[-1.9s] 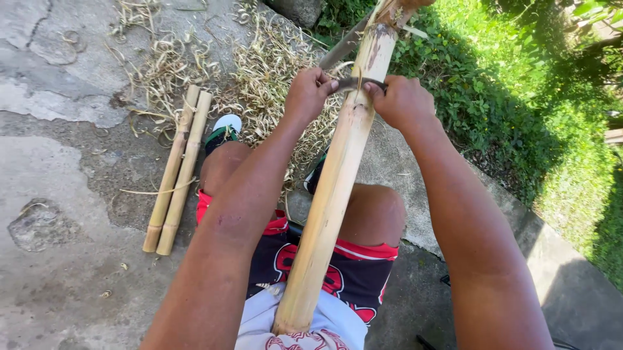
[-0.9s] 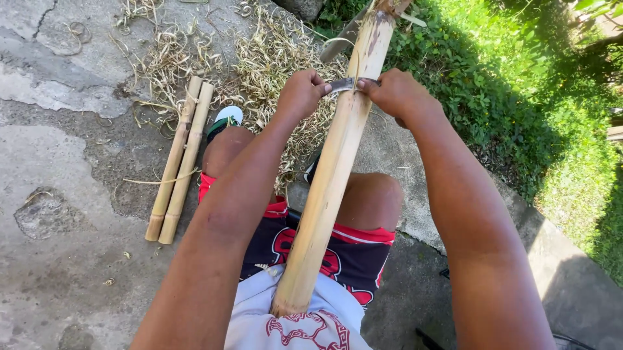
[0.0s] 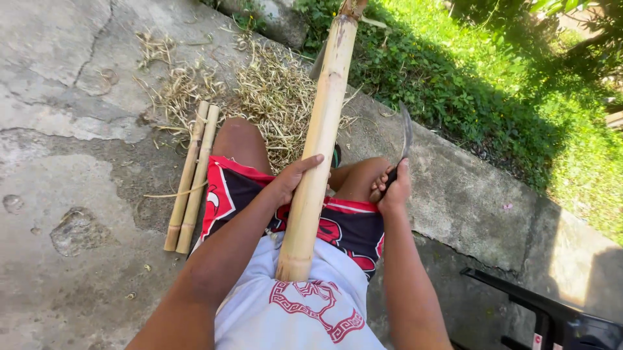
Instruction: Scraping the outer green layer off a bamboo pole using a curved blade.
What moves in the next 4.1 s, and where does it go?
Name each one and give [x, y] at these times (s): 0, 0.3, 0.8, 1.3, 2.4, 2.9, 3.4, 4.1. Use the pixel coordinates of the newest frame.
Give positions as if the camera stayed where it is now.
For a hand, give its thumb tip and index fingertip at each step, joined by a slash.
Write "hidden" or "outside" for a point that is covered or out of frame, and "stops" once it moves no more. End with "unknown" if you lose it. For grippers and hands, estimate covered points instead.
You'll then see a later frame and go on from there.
thick pale bamboo pole: [320, 146] [314, 157] [307, 154] [298, 149] stops
curved blade with dark handle: [406, 148] [410, 145] [409, 147] [394, 148] [345, 97] [328, 73] [329, 43] [328, 51]
left hand: [321, 157]/[327, 167] [328, 166]/[320, 167] [326, 166]/[313, 163] [488, 241]/[506, 225] [317, 92]/[313, 103] [304, 45]/[306, 59] [304, 18]/[309, 30] [304, 25]/[302, 41]
right hand: [410, 161]/[391, 171] [412, 156]/[393, 166] [412, 161]/[393, 170] [397, 162]/[383, 174] [354, 109]/[364, 103] [345, 79]/[344, 75] [348, 48]/[345, 47] [346, 58]/[343, 53]

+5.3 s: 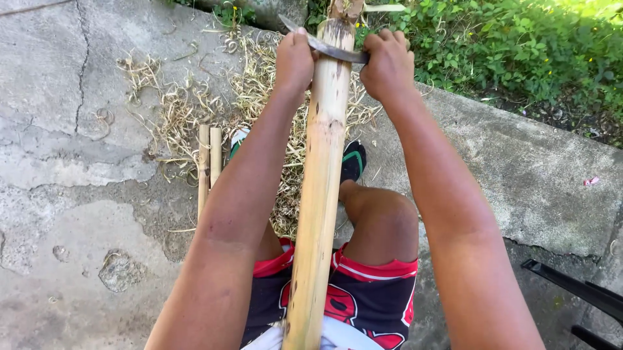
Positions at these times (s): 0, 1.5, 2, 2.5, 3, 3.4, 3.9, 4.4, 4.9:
thick pale bamboo pole: [321, 187] [321, 187] [334, 174] [344, 180] [339, 185] [341, 189] [339, 192] [340, 192] [339, 197]
curved blade with dark handle: [343, 55] [354, 18] [396, 112] [427, 172] [427, 177] [423, 180] [430, 181] [428, 181] [430, 176]
left hand: [300, 30]/[313, 48] outside/[322, 5] [352, 220]/[316, 165] [356, 223]/[344, 183] [345, 225]/[353, 204] [358, 239]/[329, 194] [356, 242]/[328, 196] [361, 231]/[331, 188] [359, 216]/[337, 189]
right hand: [372, 59]/[368, 53] [380, 38]/[374, 31] [405, 131]/[408, 128] [434, 194]/[438, 190] [433, 195]/[437, 189] [429, 198]/[433, 194] [434, 198]/[439, 193] [434, 198]/[437, 196] [438, 195]/[441, 190]

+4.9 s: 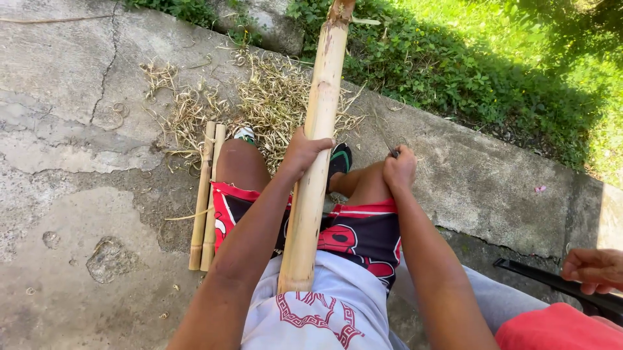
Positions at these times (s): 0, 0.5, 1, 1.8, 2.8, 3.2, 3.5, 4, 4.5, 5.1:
curved blade with dark handle: [385, 139] [381, 141] [363, 95] [389, 103] [344, 86] [327, 75] [325, 70] [326, 51] [327, 47] [326, 44]
left hand: [332, 143]/[315, 133] [330, 145]/[313, 135] [324, 96]/[302, 85] [323, 165]/[298, 141] [310, 107]/[293, 99] [306, 62]/[305, 72] [303, 51]/[307, 62] [305, 37]/[309, 45] [306, 31]/[309, 40] [306, 29]/[310, 39]
right hand: [392, 154]/[394, 151] [387, 156]/[390, 154] [378, 111]/[379, 107] [370, 127]/[373, 126] [362, 106]/[362, 98] [352, 85]/[351, 72] [348, 75]/[346, 65] [347, 57]/[345, 50] [346, 49]/[347, 47] [346, 50]/[344, 48]

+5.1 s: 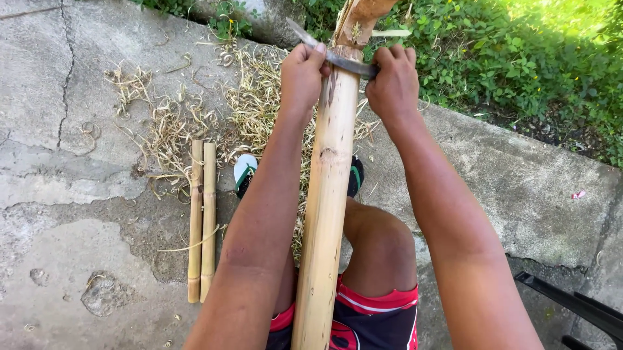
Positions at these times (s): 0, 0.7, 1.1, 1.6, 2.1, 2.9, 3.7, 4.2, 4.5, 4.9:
curved blade with dark handle: [350, 65] [349, 63] [348, 62] [349, 63] [351, 62] [354, 61] [354, 52] [357, 64] [361, 50] [358, 53]
left hand: [322, 46]/[326, 63] [319, 42]/[320, 61] [318, 41]/[322, 60] [318, 40]/[321, 59] [319, 41]/[323, 57] [321, 42]/[326, 60] [320, 30]/[325, 48] [321, 52]/[327, 63] [325, 28]/[329, 44] [323, 29]/[327, 46]
right hand: [378, 69]/[377, 67] [380, 73]/[377, 65] [379, 74]/[376, 66] [377, 71]/[375, 62] [380, 68]/[378, 59] [381, 62]/[382, 54] [379, 58]/[381, 46] [384, 71]/[387, 54] [384, 61]/[389, 42] [377, 60]/[391, 46]

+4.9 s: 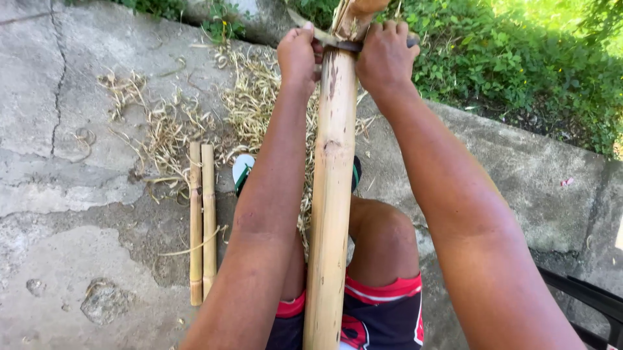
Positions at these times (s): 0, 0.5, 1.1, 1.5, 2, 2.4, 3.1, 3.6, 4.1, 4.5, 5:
curved blade with dark handle: [346, 45] [343, 59] [341, 51] [338, 53] [344, 50] [341, 53] [342, 56] [341, 56] [344, 50] [342, 56] [343, 50]
left hand: [310, 23]/[315, 40] [309, 50]/[316, 60] [308, 34]/[312, 46] [305, 29]/[311, 46] [316, 23]/[319, 42] [315, 24]/[318, 45] [316, 29]/[319, 48] [317, 26]/[318, 46] [326, 20]/[325, 41] [328, 30]/[327, 52] [326, 26]/[329, 42]
right hand: [364, 50]/[376, 36] [375, 65]/[377, 47] [368, 61]/[373, 43] [362, 60]/[362, 51] [363, 57]/[365, 46] [364, 60]/[361, 53] [364, 71]/[361, 60] [362, 70]/[358, 60] [363, 63]/[359, 51] [357, 70]/[355, 59] [360, 60]/[356, 56]

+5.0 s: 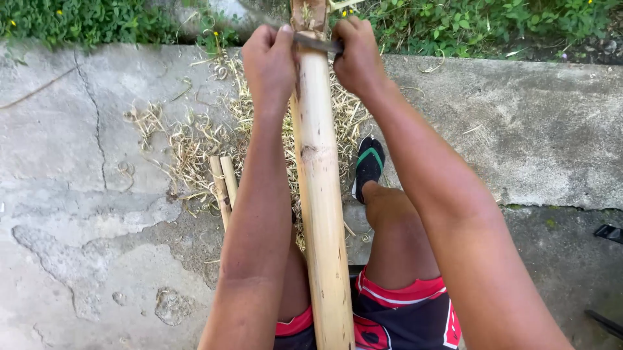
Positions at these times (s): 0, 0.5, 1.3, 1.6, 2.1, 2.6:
thick pale bamboo pole: [321, 202] [321, 202] [322, 207] [322, 204] [322, 212] [314, 215]
curved blade with dark handle: [316, 44] [323, 35] [310, 51] [312, 26] [313, 38] [324, 46]
left hand: [284, 27]/[292, 44] [289, 25]/[295, 40] [331, 102]/[313, 84] [332, 100]/[311, 84] [331, 107]/[309, 88] [330, 187]/[307, 159]
right hand: [344, 45]/[337, 43] [341, 46]/[338, 43] [346, 50]/[342, 37] [348, 36]/[345, 28] [348, 39]/[343, 26] [354, 65]/[349, 63]

